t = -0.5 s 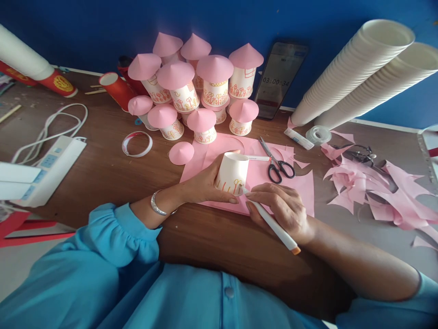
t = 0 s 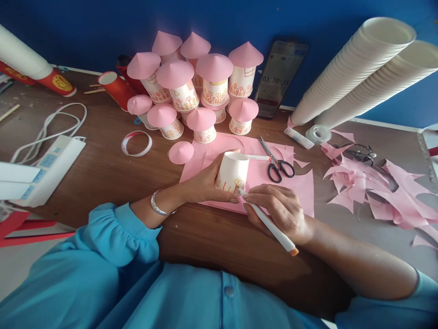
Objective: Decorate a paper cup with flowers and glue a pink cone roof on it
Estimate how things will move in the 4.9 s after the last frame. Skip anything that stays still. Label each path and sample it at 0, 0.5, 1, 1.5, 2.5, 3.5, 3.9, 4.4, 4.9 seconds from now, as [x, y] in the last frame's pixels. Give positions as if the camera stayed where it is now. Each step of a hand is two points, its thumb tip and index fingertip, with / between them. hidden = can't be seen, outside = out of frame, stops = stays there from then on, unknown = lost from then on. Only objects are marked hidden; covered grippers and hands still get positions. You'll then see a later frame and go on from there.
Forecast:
left hand: [243, 202]/[242, 154] [243, 203]/[241, 154] [246, 204]/[244, 150] [246, 205]/[245, 152] [245, 204]/[242, 151] [237, 196]/[239, 155] [237, 191]/[239, 156] stops

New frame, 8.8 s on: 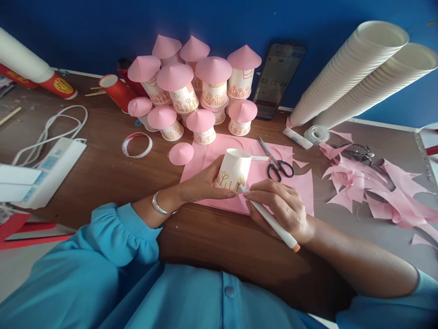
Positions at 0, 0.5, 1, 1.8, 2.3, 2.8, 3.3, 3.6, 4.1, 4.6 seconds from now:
left hand: [239, 195]/[242, 162] [241, 198]/[242, 164] [238, 196]/[240, 163] [233, 188]/[241, 159] [239, 196]/[244, 163] [239, 194]/[244, 172] [240, 193]/[244, 172] [240, 194]/[242, 173] [240, 194]/[240, 174] [241, 196]/[243, 172]

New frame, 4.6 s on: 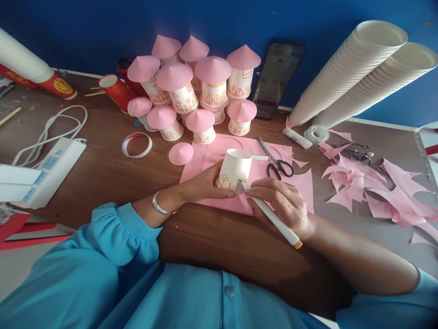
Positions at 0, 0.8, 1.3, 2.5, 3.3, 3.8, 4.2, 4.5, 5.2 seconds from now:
white marker with orange end: [272, 216] [271, 219] [274, 216] [271, 220] [270, 221] [274, 223] [271, 221] [266, 226] [273, 221]
right hand: [251, 195]/[247, 194] [250, 198]/[245, 196] [254, 194]/[249, 194] [251, 198]/[244, 197] [249, 199]/[244, 199] [252, 201]/[248, 201] [251, 202]/[246, 201] [245, 209]/[241, 209] [251, 199]/[246, 199]

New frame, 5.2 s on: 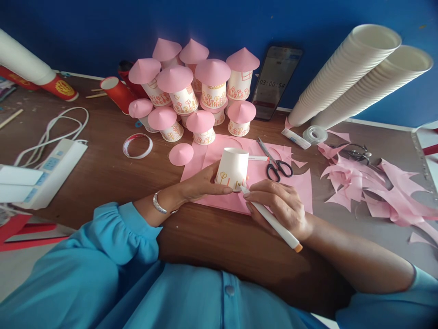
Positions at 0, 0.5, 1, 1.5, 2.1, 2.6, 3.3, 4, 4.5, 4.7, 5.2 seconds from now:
left hand: [237, 192]/[246, 168] [238, 193]/[246, 178] [237, 195]/[246, 176] [237, 194]/[245, 177] [237, 193]/[245, 176] [237, 194]/[243, 177] [238, 195]/[242, 177] [237, 195]/[242, 175] [233, 190]/[244, 168] stops
right hand: [250, 199]/[245, 199] [250, 199]/[244, 197] [252, 197]/[245, 193] [249, 199]/[245, 196] [251, 196]/[248, 194] [249, 199]/[246, 198] [249, 197]/[246, 196] [249, 199]/[245, 200] [255, 200]/[253, 192] [252, 201]/[250, 193] [247, 217]/[244, 208]

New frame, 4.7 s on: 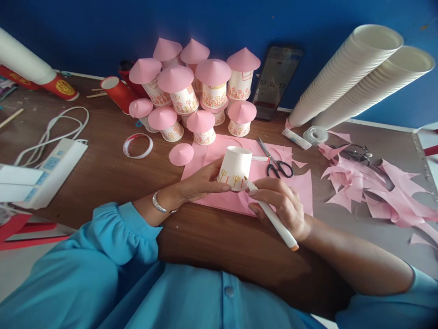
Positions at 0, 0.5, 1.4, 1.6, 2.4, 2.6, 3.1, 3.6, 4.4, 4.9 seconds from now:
white marker with orange end: [272, 217] [269, 226] [272, 218] [271, 217] [273, 214] [272, 215] [271, 217] [273, 216] [272, 222] [271, 218]
left hand: [234, 189]/[243, 167] [239, 196]/[244, 165] [239, 193]/[245, 168] [239, 194]/[243, 170] stops
right hand: [253, 202]/[250, 194] [248, 218]/[245, 209] [250, 199]/[249, 199] [250, 199]/[248, 199] [252, 195]/[250, 194] [252, 197]/[250, 197] [251, 197]/[248, 197] [253, 197]/[250, 197] [251, 200]/[247, 201] [250, 197]/[248, 198]

